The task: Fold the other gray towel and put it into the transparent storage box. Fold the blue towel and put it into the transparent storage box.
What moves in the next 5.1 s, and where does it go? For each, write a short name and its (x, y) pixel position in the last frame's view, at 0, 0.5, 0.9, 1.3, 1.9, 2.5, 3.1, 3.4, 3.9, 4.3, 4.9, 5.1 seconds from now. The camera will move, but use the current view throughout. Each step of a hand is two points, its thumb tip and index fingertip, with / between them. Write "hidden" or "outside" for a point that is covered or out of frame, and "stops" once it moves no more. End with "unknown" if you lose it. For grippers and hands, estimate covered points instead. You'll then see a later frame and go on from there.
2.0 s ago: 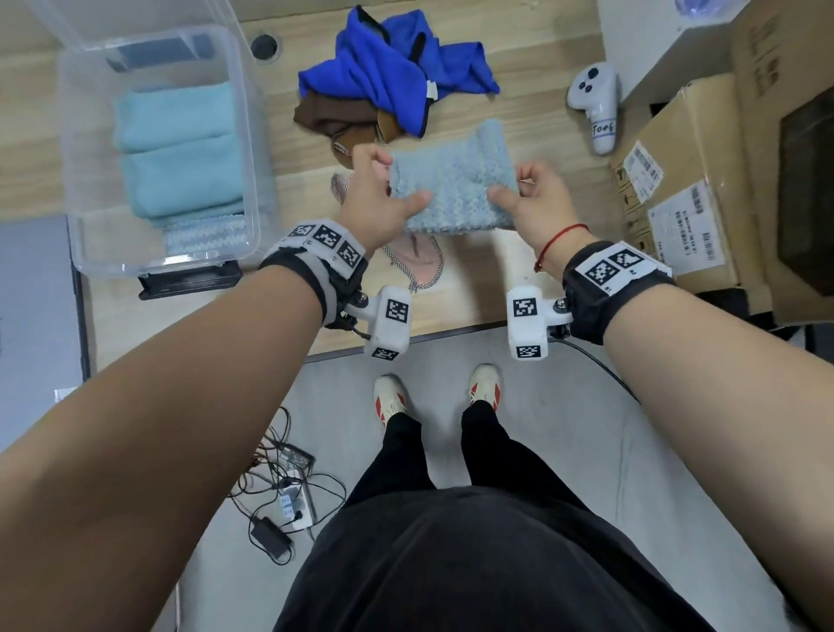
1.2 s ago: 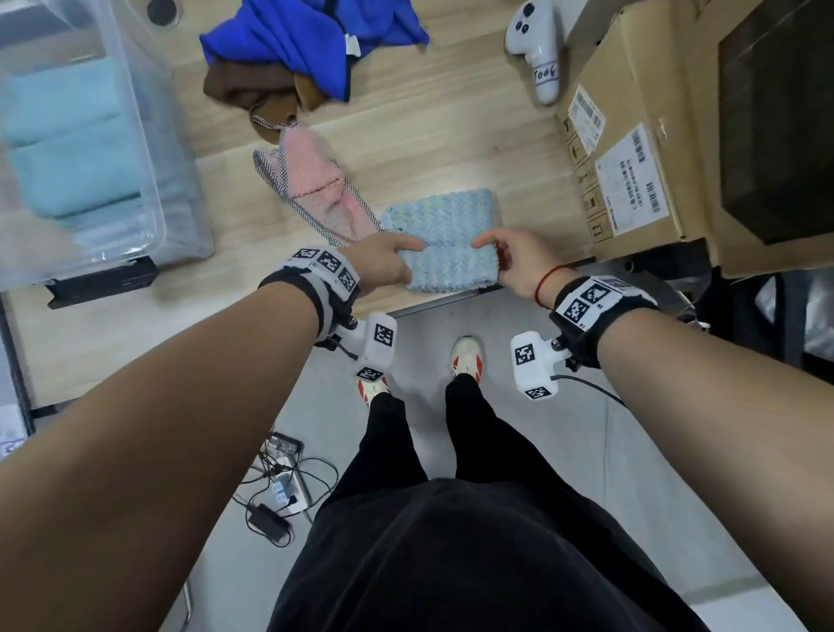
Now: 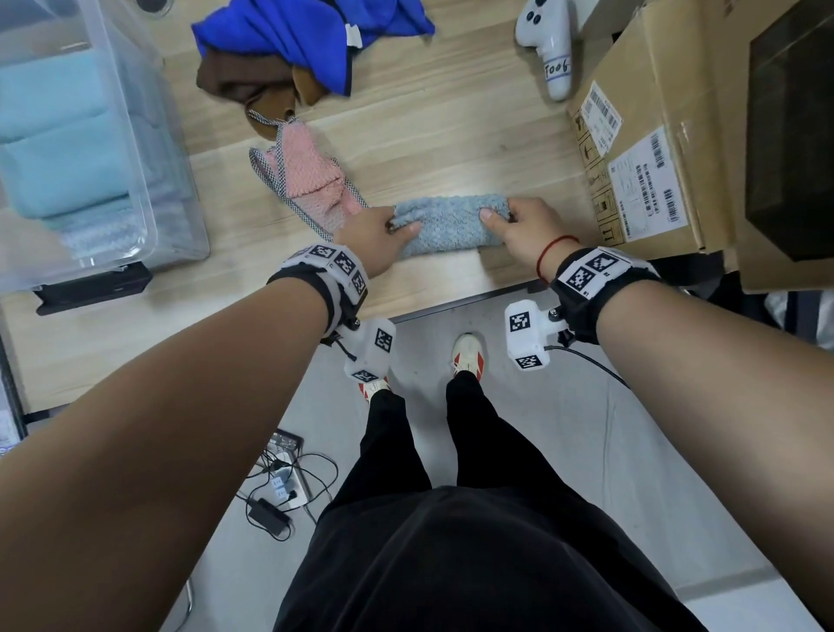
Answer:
gray-blue textured towel: (450, 224) (447, 222) (460, 210) (356, 142) outside (35, 240) (37, 238) (48, 242) (10, 196) stops
pink cloth with checkered trim: (306, 177) (306, 177) (306, 177) (306, 177) (306, 177) (306, 177) (306, 177) (306, 177) (306, 177) (306, 177) (245, 98) (255, 106)
left hand: (420, 222)/(398, 239) (410, 217)/(393, 196) (411, 222)/(410, 202) (408, 156)/(393, 144) outside (47, 234)/(61, 217) (19, 239)/(69, 245) (20, 234)/(91, 241) (30, 46)/(57, 47) (267, 155)/(273, 138) (240, 119)/(204, 100) (245, 112)/(233, 100)
right hand: (480, 208)/(494, 228) (478, 209)/(498, 198) (474, 178)/(497, 178) (385, 87)/(411, 70) (7, 114)/(5, 103) (109, 213)/(112, 210) (106, 210)/(108, 231) (119, 214)/(119, 234) (139, 36)/(118, 51) (349, 166)/(350, 162) (389, 141)/(387, 126) (337, 105)/(326, 64)

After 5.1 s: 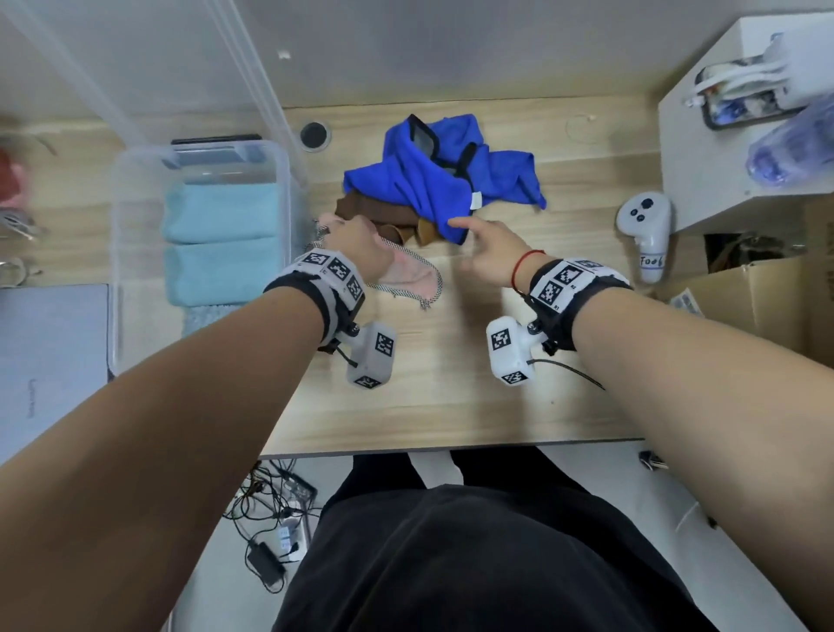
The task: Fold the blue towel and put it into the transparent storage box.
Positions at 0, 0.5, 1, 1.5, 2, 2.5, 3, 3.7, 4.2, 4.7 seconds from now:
blue towel with black trim: (414, 180) (425, 158) (451, 165) (387, 283) (380, 339) (420, 334) (431, 329) (460, 325) (449, 385) (453, 357)
pink cloth with checkered trim: (395, 263) (356, 279) stops
left hand: (378, 255)/(368, 238) (410, 205)/(413, 153) (438, 118)/(435, 110) (378, 214)/(389, 184) (360, 328)/(341, 277) (327, 350)/(276, 346) (309, 325)/(295, 326) (364, 366)/(349, 356) (383, 433)/(372, 430) (374, 340)/(362, 355)
right hand: (458, 263)/(453, 224) (447, 174)/(438, 155) (442, 48)/(444, 5) (377, 314)/(373, 235) (347, 406)/(423, 381) (515, 335)/(514, 314) (542, 298)/(537, 303) (555, 347)/(561, 354) (515, 421)/(522, 428) (514, 328)/(514, 331)

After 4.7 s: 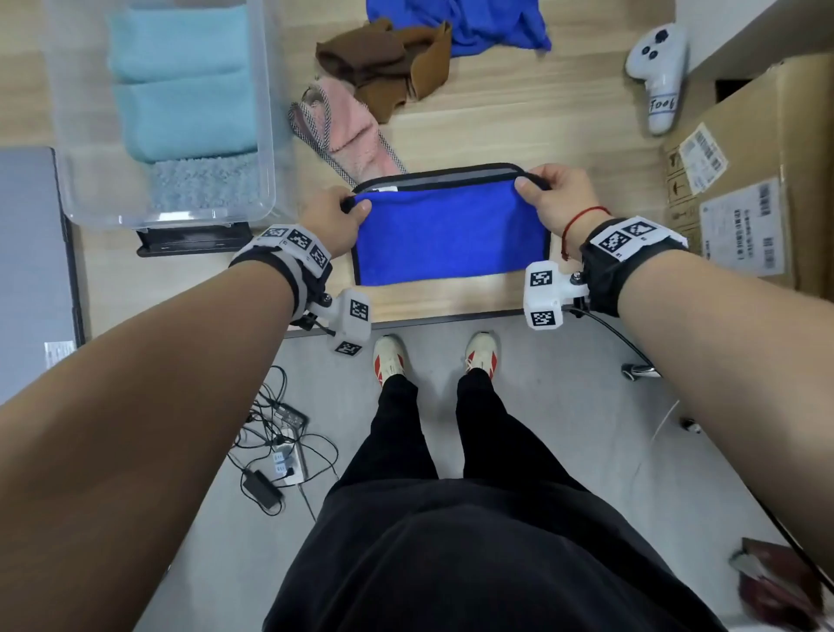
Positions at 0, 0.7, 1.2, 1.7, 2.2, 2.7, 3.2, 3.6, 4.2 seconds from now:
blue towel with black trim: (450, 228) (448, 225) (457, 221) (444, 215) (395, 222) (403, 226) (429, 193) (492, 236) (494, 243)
left hand: (364, 202)/(352, 218) (370, 201)/(348, 198) (439, 252)/(456, 233) (406, 225)/(424, 218) (336, 200)/(364, 218) (383, 244)/(344, 232) (412, 209)/(388, 210) (471, 242)/(451, 232) (465, 296)/(470, 270)
right hand: (516, 179)/(516, 184) (512, 168)/(537, 168) (511, 204)/(531, 215) (478, 181)/(478, 179) (362, 224)/(373, 221) (424, 225)/(447, 206) (448, 196)/(434, 182) (525, 245)/(537, 220) (533, 296)/(512, 280)

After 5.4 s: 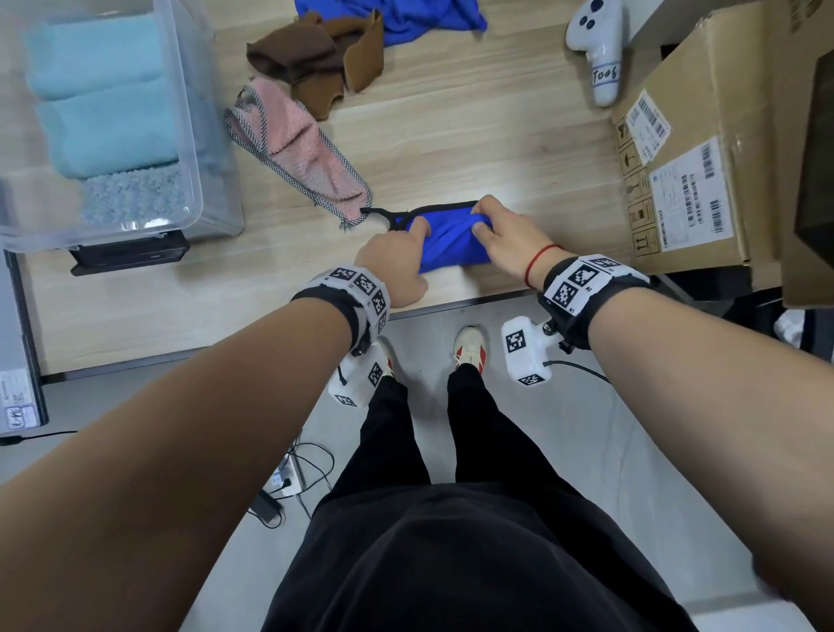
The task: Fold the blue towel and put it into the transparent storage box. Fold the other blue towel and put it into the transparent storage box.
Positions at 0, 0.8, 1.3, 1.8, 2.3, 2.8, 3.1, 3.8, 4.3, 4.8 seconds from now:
blue towel with black trim: (450, 237) (441, 236) (450, 234) (309, 125) (100, 155) (172, 209) (163, 207) (201, 215) stops
plain blue towel: (397, 16) (397, 16) (397, 16) (397, 16) (397, 16) (397, 16) (397, 16) (397, 16) (397, 16) outside
brown cloth: (317, 59) (317, 59) (317, 59) (317, 59) (317, 59) (317, 59) (317, 59) (317, 59) (338, 52) (299, 72)
left hand: (415, 275)/(419, 235) (408, 219)/(397, 206) (424, 216)/(411, 216) (237, 86)/(256, 116) outside/(30, 124) (92, 194)/(99, 172) (84, 208)/(105, 193) outside (334, 43)/(347, 12) (308, 60)/(304, 53)
right hand: (480, 224)/(475, 223) (475, 212)/(485, 201) (480, 203)/(480, 210) (331, 70)/(350, 63) (83, 111)/(90, 96) (152, 175)/(150, 150) (149, 176)/(143, 191) outside (423, 42)/(415, 11) (424, 37)/(420, 28)

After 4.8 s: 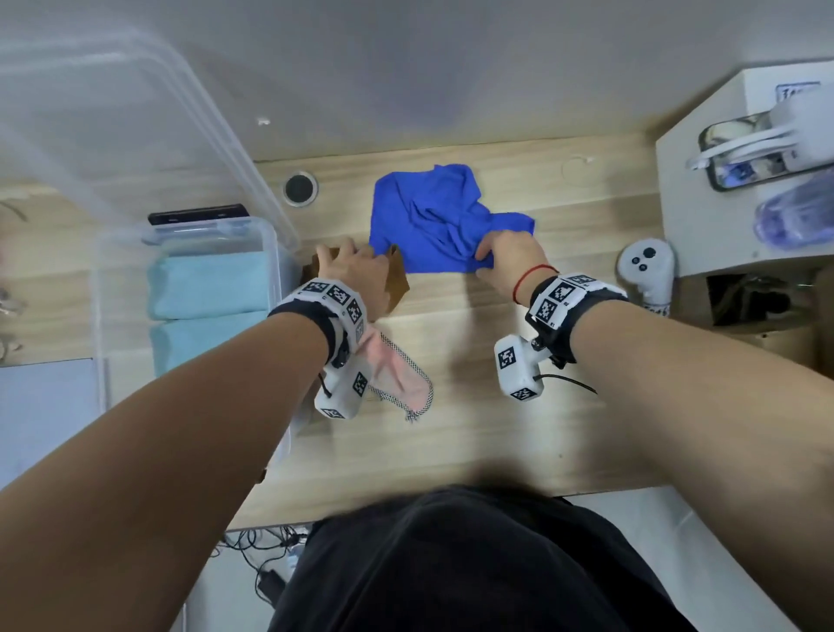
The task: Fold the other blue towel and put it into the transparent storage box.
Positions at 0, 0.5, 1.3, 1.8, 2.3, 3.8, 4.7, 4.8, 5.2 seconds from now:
plain blue towel: (440, 219) (458, 239) (441, 383) (443, 453) (505, 476) (479, 474) (471, 405) (458, 392) (496, 333)
brown cloth: (371, 274) (368, 293) (362, 329) stops
left hand: (385, 289)/(380, 274) (449, 245)/(441, 220) (426, 398)/(420, 354) (324, 473)/(335, 490) (310, 532)/(341, 544) (463, 465)/(451, 521) (351, 404)/(308, 436) (335, 374)/(303, 399) (302, 338)/(328, 365)
right hand: (489, 267)/(485, 254) (445, 223)/(453, 207) (398, 346)/(412, 377) (562, 453)/(567, 485) (697, 429)/(680, 447) (531, 446)/(534, 444) (643, 324)/(635, 372) (661, 312)/(640, 351) (740, 304)/(749, 382)

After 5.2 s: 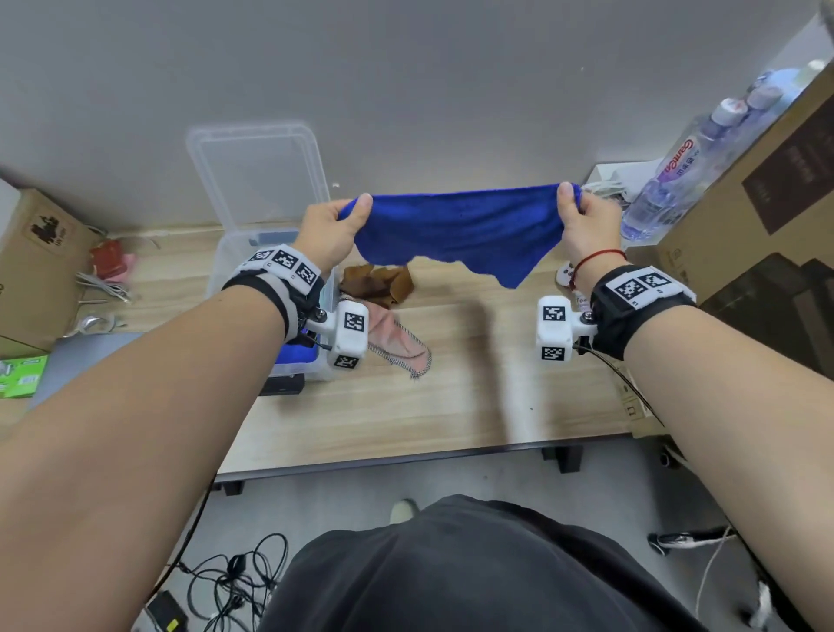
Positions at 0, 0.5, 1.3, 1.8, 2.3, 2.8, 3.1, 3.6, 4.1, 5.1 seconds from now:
plain blue towel: (463, 228) (461, 369) (466, 384) (464, 382) (475, 365) (487, 387) (487, 391) (483, 392) (446, 396) (446, 396)
pink cloth with checkered trim: (391, 339) (391, 339) (391, 339) (391, 339) (370, 322) (368, 337) stops
left hand: (370, 197)/(379, 219) (399, 378)/(389, 402) (403, 351)/(398, 358) (404, 353)/(392, 346) (402, 356)/(373, 324) (458, 412)/(461, 403) (457, 425)/(463, 413) (445, 412)/(450, 388) (409, 404)/(413, 396) (426, 417)/(420, 397)
right hand: (562, 185)/(575, 218) (544, 369)/(557, 394) (543, 357)/(543, 374) (523, 355)/(538, 353) (534, 357)/(555, 352) (549, 385)/(559, 397) (544, 377)/(565, 395) (536, 373)/(544, 376) (453, 373)/(455, 370) (469, 432)/(466, 408)

